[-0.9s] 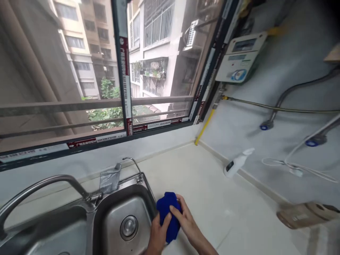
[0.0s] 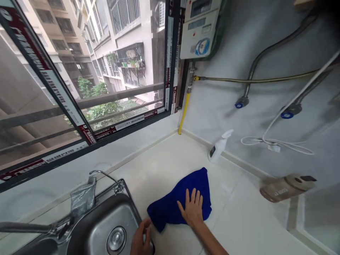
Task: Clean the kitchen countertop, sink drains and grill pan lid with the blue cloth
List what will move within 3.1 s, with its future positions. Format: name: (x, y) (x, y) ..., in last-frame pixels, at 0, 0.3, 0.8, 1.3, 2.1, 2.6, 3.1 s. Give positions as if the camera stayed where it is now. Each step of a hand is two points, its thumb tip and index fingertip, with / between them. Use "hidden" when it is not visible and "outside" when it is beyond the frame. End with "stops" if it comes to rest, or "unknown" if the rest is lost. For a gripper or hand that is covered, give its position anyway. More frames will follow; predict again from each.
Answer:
blue cloth: (182, 202) (166, 204) (164, 205) (177, 167) (193, 182) (188, 150) (160, 155)
left hand: (150, 230)/(150, 222) (155, 206)/(155, 199) (155, 191)/(154, 194) (155, 162)/(148, 158) (142, 197)/(137, 190) unknown
right hand: (181, 202)/(188, 191) (166, 214)/(160, 197) (181, 193)/(181, 199) (193, 149)/(192, 149) (187, 180)/(191, 171) (182, 148)/(187, 143) (152, 154)/(157, 149)

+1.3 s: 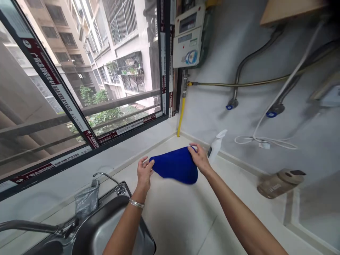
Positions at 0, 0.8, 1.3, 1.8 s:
blue cloth: (174, 166) (193, 181) (187, 150) (160, 157)
left hand: (153, 161)/(147, 158) (143, 197)/(138, 190) unknown
right hand: (188, 149)/(188, 149) (186, 179)/(190, 171) (182, 149)/(186, 145) (153, 156)/(157, 151)

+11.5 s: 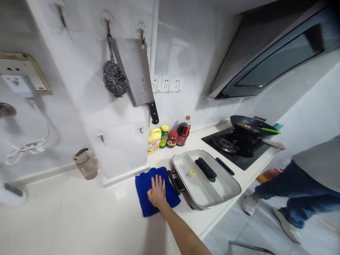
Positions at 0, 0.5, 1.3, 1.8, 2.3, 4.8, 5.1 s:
blue cloth: (155, 190) outside outside outside hidden hidden hidden
right hand: (149, 191)/(152, 178) (147, 247)/(149, 222) outside/(143, 237) outside outside unknown

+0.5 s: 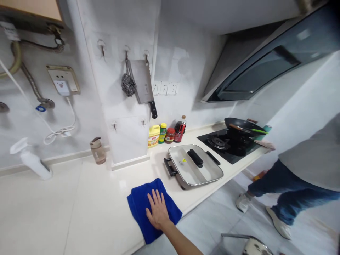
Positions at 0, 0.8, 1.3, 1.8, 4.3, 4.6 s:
blue cloth: (153, 209) (141, 227) outside outside hidden hidden
right hand: (145, 210)/(148, 194) (139, 220)/(142, 205) outside/(66, 244) outside unknown

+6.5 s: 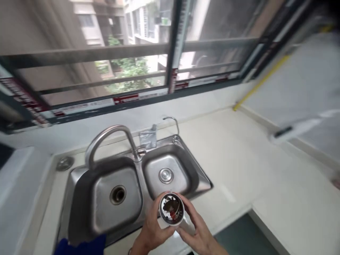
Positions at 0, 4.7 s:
metal sink strainer basket: (172, 210) (166, 239)
left hand: (173, 225)/(167, 196) (119, 211)/(117, 210)
right hand: (179, 227)/(177, 196) (164, 253)/(171, 223)

